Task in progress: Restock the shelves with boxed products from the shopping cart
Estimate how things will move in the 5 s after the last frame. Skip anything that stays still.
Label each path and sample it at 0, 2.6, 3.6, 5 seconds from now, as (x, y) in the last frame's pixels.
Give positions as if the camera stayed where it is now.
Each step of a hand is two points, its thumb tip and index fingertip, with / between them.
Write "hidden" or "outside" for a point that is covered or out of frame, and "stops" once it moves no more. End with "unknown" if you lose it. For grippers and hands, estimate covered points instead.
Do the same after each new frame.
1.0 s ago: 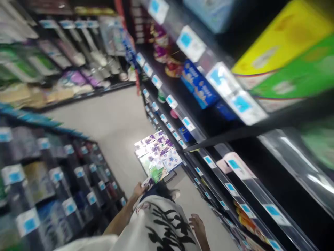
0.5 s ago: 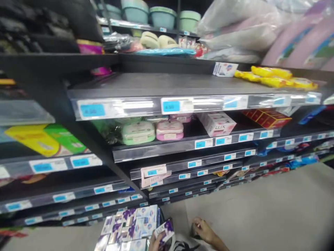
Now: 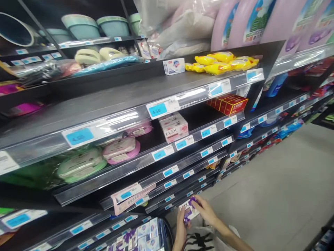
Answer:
white and purple Lux soap box: (189, 210) (210, 198) (220, 124) hidden
left hand: (184, 206)/(187, 207) (202, 208)/(201, 191) (214, 214)/(221, 203) (204, 215)/(208, 212)
right hand: (192, 201)/(189, 201) (213, 191)/(212, 192) (226, 128)/(224, 114) unknown

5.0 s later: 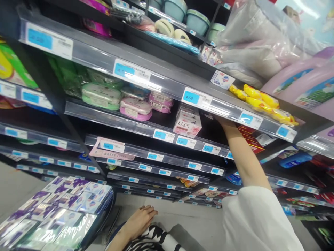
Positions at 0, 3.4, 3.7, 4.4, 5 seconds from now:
white and purple Lux soap box: hidden hidden outside (120, 212) (175, 241)
left hand: (152, 217)/(157, 218) (16, 240)/(7, 240) (19, 249)/outside (116, 226)/(124, 213) (161, 250)/(165, 229)

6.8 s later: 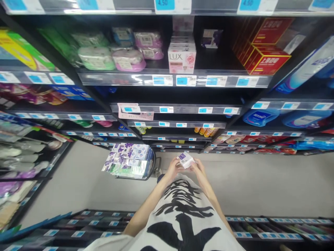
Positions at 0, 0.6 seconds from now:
white and purple Lux soap box: (185, 160) (178, 167)
left hand: (181, 158)/(181, 159) (182, 163)/(182, 167)
right hand: (191, 162)/(190, 160) (184, 165)/(182, 161)

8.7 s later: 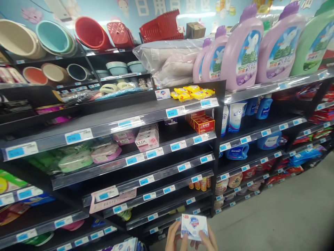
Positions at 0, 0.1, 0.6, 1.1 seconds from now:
white and blue Safeguard soap box: (194, 227) (194, 222) (177, 222) (182, 221)
left hand: (185, 231)/(182, 220) (193, 235)/(184, 216) (165, 220)/(182, 212) (190, 232)/(172, 210)
right hand: (199, 228)/(195, 220) (199, 228)/(196, 217) (203, 224)/(194, 216) (190, 231)/(185, 216)

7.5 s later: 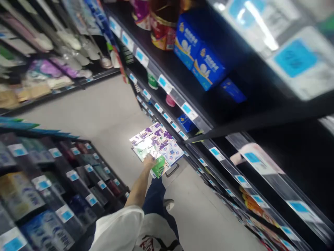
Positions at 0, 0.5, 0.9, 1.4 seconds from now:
white and purple Lux soap box: (153, 153) (182, 211) outside outside

